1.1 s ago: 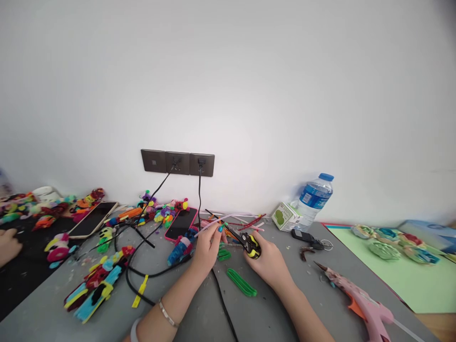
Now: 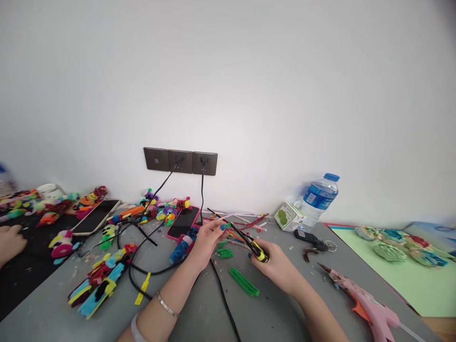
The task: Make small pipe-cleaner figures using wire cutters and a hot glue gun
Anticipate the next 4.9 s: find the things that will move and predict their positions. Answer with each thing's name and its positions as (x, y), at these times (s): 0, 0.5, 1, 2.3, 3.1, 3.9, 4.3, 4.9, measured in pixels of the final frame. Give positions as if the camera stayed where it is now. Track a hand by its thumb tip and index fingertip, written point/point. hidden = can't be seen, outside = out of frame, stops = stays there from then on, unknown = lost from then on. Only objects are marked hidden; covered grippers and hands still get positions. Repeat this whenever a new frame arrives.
yellow and black wire cutters: (258, 251) (256, 244) (259, 240) (256, 245) (258, 245) (262, 242) (261, 243) (259, 247)
right hand: (254, 257)/(258, 259) (252, 248)/(252, 236) (255, 242)/(258, 234) (253, 249)/(255, 246) (252, 249)/(253, 241) (256, 245)/(257, 234) (256, 247)/(255, 235) (254, 253)/(256, 250)

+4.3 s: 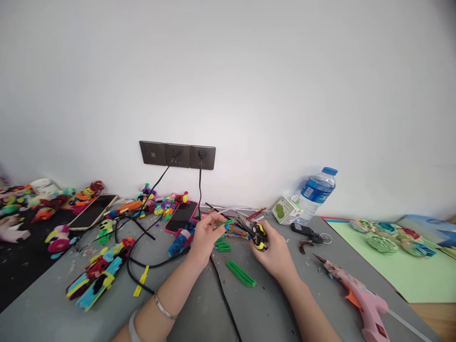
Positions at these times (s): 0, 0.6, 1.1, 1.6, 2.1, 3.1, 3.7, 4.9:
yellow and black wire cutters: (258, 236) (256, 239) (256, 238) (265, 229) (261, 229) (257, 231) (266, 228) (256, 233)
short green pipe cleaner piece: (229, 222) (229, 223) (232, 220) (230, 220) (231, 236) (229, 229) (225, 234) (224, 222)
left hand: (227, 227)/(224, 223) (229, 227)/(225, 224) (228, 226)/(227, 223) (225, 225)/(225, 222) (231, 237)/(238, 236) (231, 228)/(230, 227) (220, 231)/(231, 230) (220, 224)/(224, 223)
right hand: (253, 240)/(252, 228) (251, 245)/(253, 243) (251, 241)/(253, 239) (258, 232)/(263, 227) (257, 234)/(261, 221) (259, 236)/(257, 222) (264, 231)/(268, 220) (256, 240)/(254, 226)

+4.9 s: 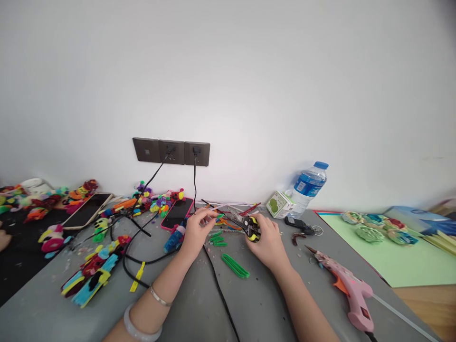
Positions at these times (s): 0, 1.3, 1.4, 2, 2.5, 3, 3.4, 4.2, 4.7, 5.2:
yellow and black wire cutters: (250, 227) (247, 231) (247, 231) (247, 230) (257, 223) (268, 219) (265, 219) (265, 219) (266, 220) (260, 228)
short green pipe cleaner piece: (219, 217) (220, 219) (221, 219) (221, 217) (219, 213) (222, 219) (223, 233) hidden hidden hidden
left hand: (215, 219)/(218, 218) (216, 220)/(221, 219) (217, 220)/(221, 219) (216, 219)/(220, 217) (215, 217)/(217, 215) (216, 221)/(220, 219) (220, 235)/(225, 236) (233, 261)/(234, 254) (233, 255)/(231, 254) (229, 255)/(234, 255)
right hand: (250, 233)/(249, 220) (246, 238)/(244, 228) (246, 238)/(245, 227) (246, 237)/(244, 224) (252, 229)/(255, 217) (260, 223)/(266, 215) (258, 224)/(263, 215) (258, 223)/(265, 214) (256, 220)/(265, 215) (251, 227)/(263, 224)

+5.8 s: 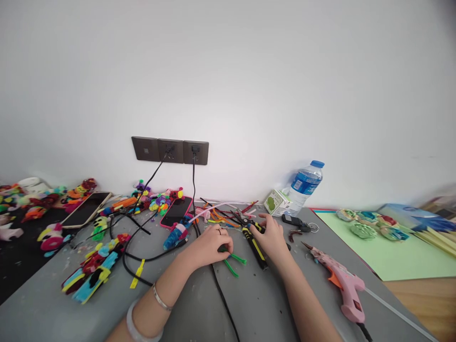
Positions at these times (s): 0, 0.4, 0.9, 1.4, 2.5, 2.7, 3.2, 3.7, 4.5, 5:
green pipe cleaner stem: (234, 256) (232, 242) (239, 229) (239, 228) (237, 227) (237, 227) (238, 230) (236, 231) (233, 227) (233, 230)
short green pipe cleaner piece: hidden hidden hidden (216, 230) (223, 230) (225, 227) (229, 229) (231, 230) (229, 227) (229, 227)
left hand: (228, 252)/(229, 255) (228, 243)/(230, 243) (215, 223)/(216, 226) (210, 231)/(214, 229) (221, 232)/(225, 230) (221, 229)/(224, 229) (227, 234)/(231, 232) (227, 232)/(230, 230) (223, 225)/(225, 225) (226, 224)/(225, 226)
right hand: (252, 225)/(257, 218) (240, 229)/(239, 232) (240, 228)/(236, 229) (242, 228)/(239, 228) (240, 226)/(238, 227) (240, 225)/(239, 226) (237, 228)/(236, 230) (238, 230)/(238, 231) (239, 227)/(237, 228) (239, 228)/(237, 232)

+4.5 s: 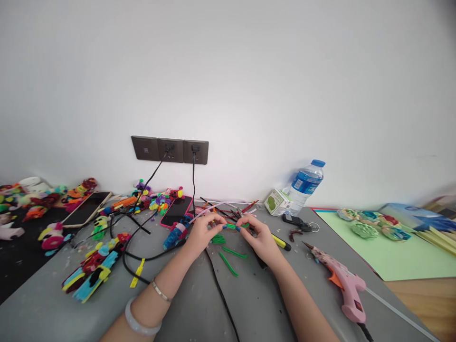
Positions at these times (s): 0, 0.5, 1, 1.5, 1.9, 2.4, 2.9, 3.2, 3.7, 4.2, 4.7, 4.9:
green pipe cleaner stem: (233, 227) (233, 229) (235, 236) (234, 239) (238, 218) (233, 224) (234, 229) (236, 229) (238, 241) (240, 230) (236, 227) (235, 228)
short green pipe cleaner piece: (229, 226) (228, 227) (230, 234) (231, 237) (226, 227) (231, 227) (229, 222) (229, 224) (238, 244) (239, 233) (234, 228) (233, 229)
left hand: (223, 224)/(225, 225) (226, 224)/(225, 225) (229, 230)/(227, 231) (231, 233)/(228, 235) (226, 227)/(223, 225) (235, 228)/(232, 232) (232, 226)/(227, 229) (234, 229)/(227, 231) (243, 249)/(236, 251) (237, 239)/(237, 235) (230, 230)/(231, 230) (229, 230)/(229, 231)
right hand: (239, 226)/(237, 227) (239, 228)/(237, 232) (238, 234)/(236, 238) (238, 239)/(238, 243) (243, 224)/(242, 225) (239, 230)/(237, 233) (240, 229)/(237, 228) (244, 227)/(242, 226) (241, 232)/(240, 235) (245, 224)/(244, 225) (242, 227)/(243, 227) (241, 227)/(242, 227)

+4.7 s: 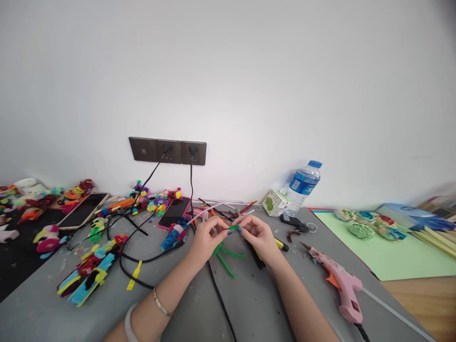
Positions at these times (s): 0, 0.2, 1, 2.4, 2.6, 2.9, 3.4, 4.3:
pink hot glue gun: (341, 276) (341, 276) (341, 276) hidden (340, 276) (344, 275) (290, 215) (265, 227)
green pipe cleaner stem: (234, 228) (233, 229) (231, 231) (222, 217) (224, 217) (224, 218) (220, 217) (225, 221)
short green pipe cleaner piece: (232, 229) (231, 230) (231, 232) (220, 218) (223, 219) (222, 220) (219, 219) (224, 223)
left hand: (228, 231)/(228, 231) (226, 231)/(227, 232) (231, 235)/(231, 237) (216, 220)/(219, 216) (218, 222)/(220, 219) (219, 223)/(220, 220) (216, 220)/(218, 219) (220, 224)/(223, 222)

